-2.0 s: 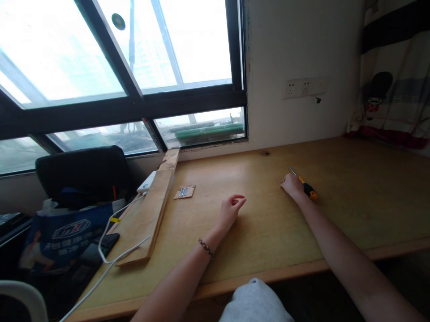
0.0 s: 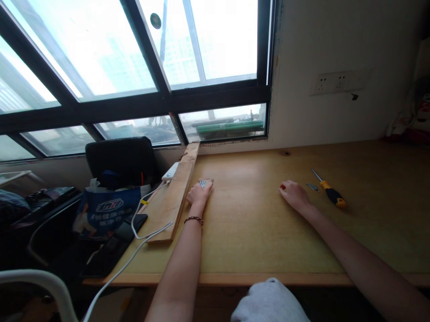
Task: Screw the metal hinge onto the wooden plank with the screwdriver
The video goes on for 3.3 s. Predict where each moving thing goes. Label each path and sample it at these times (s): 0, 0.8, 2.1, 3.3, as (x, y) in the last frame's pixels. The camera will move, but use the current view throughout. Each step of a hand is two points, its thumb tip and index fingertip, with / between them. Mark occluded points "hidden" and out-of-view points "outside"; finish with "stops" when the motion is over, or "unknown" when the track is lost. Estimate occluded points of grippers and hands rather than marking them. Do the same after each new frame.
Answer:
small wooden block: (204, 184) (217, 183) (258, 198) (236, 197)
metal hinge: (203, 183) (216, 180) (254, 198) (242, 198)
left hand: (212, 184)/(202, 188) (224, 184)/(212, 186) (248, 191)/(246, 200) (194, 189)/(190, 189)
right hand: (281, 188)/(282, 190) (276, 190)/(275, 192) (265, 196)/(265, 197) (242, 200)/(242, 203)

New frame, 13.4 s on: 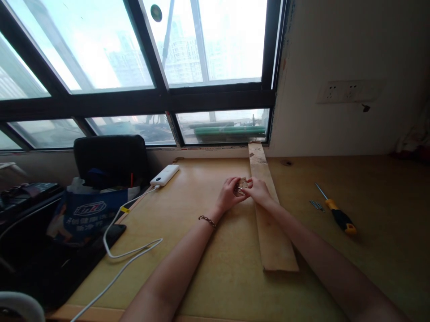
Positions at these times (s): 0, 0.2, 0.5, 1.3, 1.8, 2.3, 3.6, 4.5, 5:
metal hinge: (241, 187) (244, 180) (245, 178) (257, 176) (254, 179) stops
left hand: (247, 195)/(242, 178) (248, 191)/(234, 172) (246, 186)/(248, 186) (248, 186)/(248, 184) (248, 186)/(247, 185) (249, 187)/(248, 184) (252, 184)/(251, 182) stops
right hand: (243, 190)/(246, 183) (245, 183)/(246, 182) (246, 180)/(246, 181) (257, 175)/(261, 169) (256, 179)/(254, 177) (255, 179)/(253, 176) (255, 180)/(253, 178) (256, 180)/(252, 178) (310, 189)/(306, 188)

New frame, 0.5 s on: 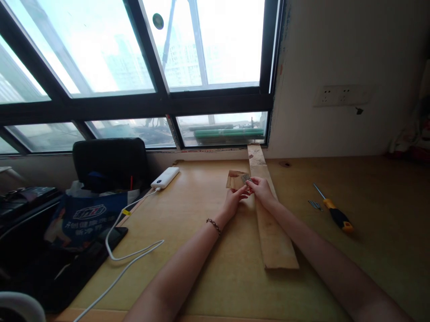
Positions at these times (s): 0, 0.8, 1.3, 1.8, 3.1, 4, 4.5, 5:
metal hinge: (245, 179) (257, 177) (253, 180) stops
right hand: (246, 181)/(247, 182) (257, 176)/(260, 171) (256, 180)/(254, 178) (255, 180)/(253, 177) (254, 181)/(252, 179) (256, 181)/(252, 179) (308, 189)/(305, 188) (312, 200)/(308, 199)

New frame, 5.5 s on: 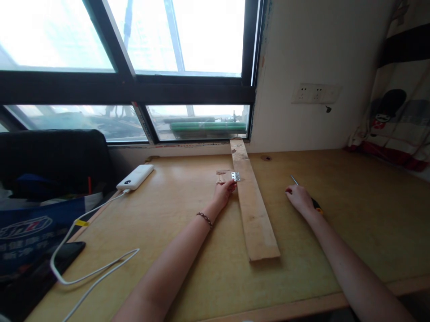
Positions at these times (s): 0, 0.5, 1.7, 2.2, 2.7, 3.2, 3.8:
right hand: (288, 192)/(286, 193) (287, 191)/(285, 192) (237, 168)/(235, 166) stops

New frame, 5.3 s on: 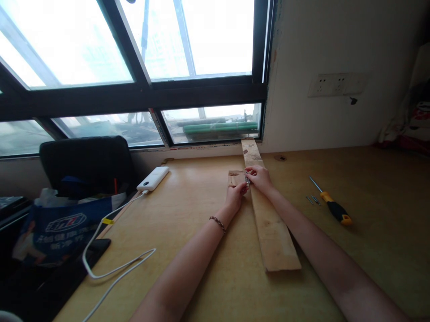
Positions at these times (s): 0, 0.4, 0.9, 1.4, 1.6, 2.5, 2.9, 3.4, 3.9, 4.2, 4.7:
right hand: (247, 173)/(245, 170) (287, 179)/(283, 178) (305, 194)/(301, 194) (309, 195)/(306, 196) (312, 197)/(309, 198) (251, 172)/(251, 172) stops

